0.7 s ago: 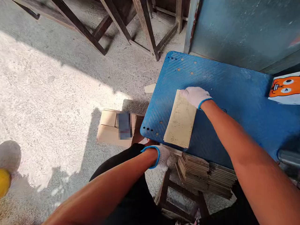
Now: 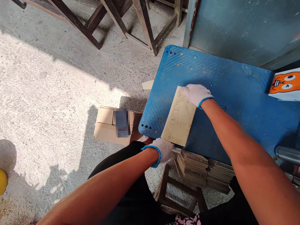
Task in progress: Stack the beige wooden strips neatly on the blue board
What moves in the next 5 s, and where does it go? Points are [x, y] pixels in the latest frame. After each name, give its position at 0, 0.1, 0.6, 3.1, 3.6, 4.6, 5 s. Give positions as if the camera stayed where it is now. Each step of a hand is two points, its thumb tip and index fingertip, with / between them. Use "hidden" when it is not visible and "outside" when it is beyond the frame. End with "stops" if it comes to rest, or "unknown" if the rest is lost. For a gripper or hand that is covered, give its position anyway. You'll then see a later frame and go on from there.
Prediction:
beige wooden strip: [174, 150] [174, 150] [175, 150] [184, 189] [196, 132] [182, 114] [182, 117]
left hand: [168, 159]/[174, 141] [169, 160]/[174, 140] [167, 162]/[172, 143] [187, 148]/[178, 135] [186, 117]/[183, 118] [172, 111]/[174, 106] [174, 115]/[171, 110]
right hand: [181, 87]/[186, 92] [180, 87]/[186, 93] [187, 85]/[189, 84] [190, 165]/[191, 168] [214, 128]/[203, 124] [190, 119]/[193, 109] [191, 120]/[195, 111]

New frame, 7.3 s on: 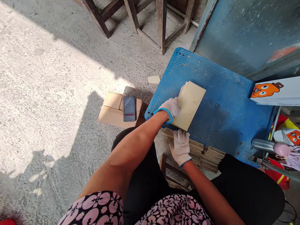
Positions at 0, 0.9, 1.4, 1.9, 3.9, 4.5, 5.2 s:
beige wooden strip: [171, 134] [167, 140] [176, 147] [190, 109] [190, 104] [187, 104] [185, 103]
right hand: [171, 144]/[175, 132] [171, 148]/[169, 146] [188, 143]/[189, 145] [215, 90]/[215, 92] [198, 92]/[200, 91] [182, 140]/[181, 137] [174, 142]/[174, 143]

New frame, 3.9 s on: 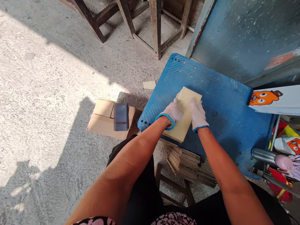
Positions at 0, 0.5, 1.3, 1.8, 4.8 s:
beige wooden strip: [184, 114] [180, 116] [178, 114] [178, 114] hidden
beige wooden strip: hidden [167, 143] [163, 145] [177, 147] [184, 114]
left hand: [181, 113]/[177, 104] [175, 112]/[172, 104] [168, 111]/[167, 107] unknown
right hand: [193, 101]/[196, 99] [177, 152]/[176, 148] [169, 153]/[169, 154] [199, 143]/[199, 142] [196, 122]/[194, 122]

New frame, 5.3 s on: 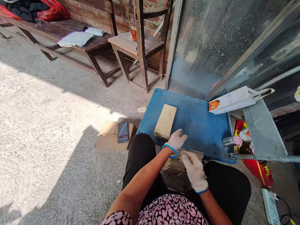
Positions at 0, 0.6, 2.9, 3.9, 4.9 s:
left hand: [186, 137]/[183, 131] [195, 144]/[191, 138] [193, 123]/[198, 128] [178, 117]/[191, 115] [180, 115]/[188, 117]
right hand: [183, 154]/[182, 152] [185, 167]/[183, 165] [181, 163]/[179, 165] [182, 157]/[178, 154] [178, 165]/[175, 162]

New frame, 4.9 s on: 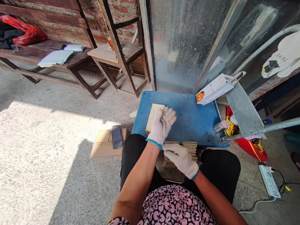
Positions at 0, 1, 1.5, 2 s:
left hand: [160, 109]/[168, 109] [200, 167]/[202, 168] [197, 158]/[195, 158] [199, 165]/[198, 166]
right hand: [164, 153]/[162, 153] [201, 130]/[192, 123] [209, 128]/[194, 123] [208, 127]/[191, 123]

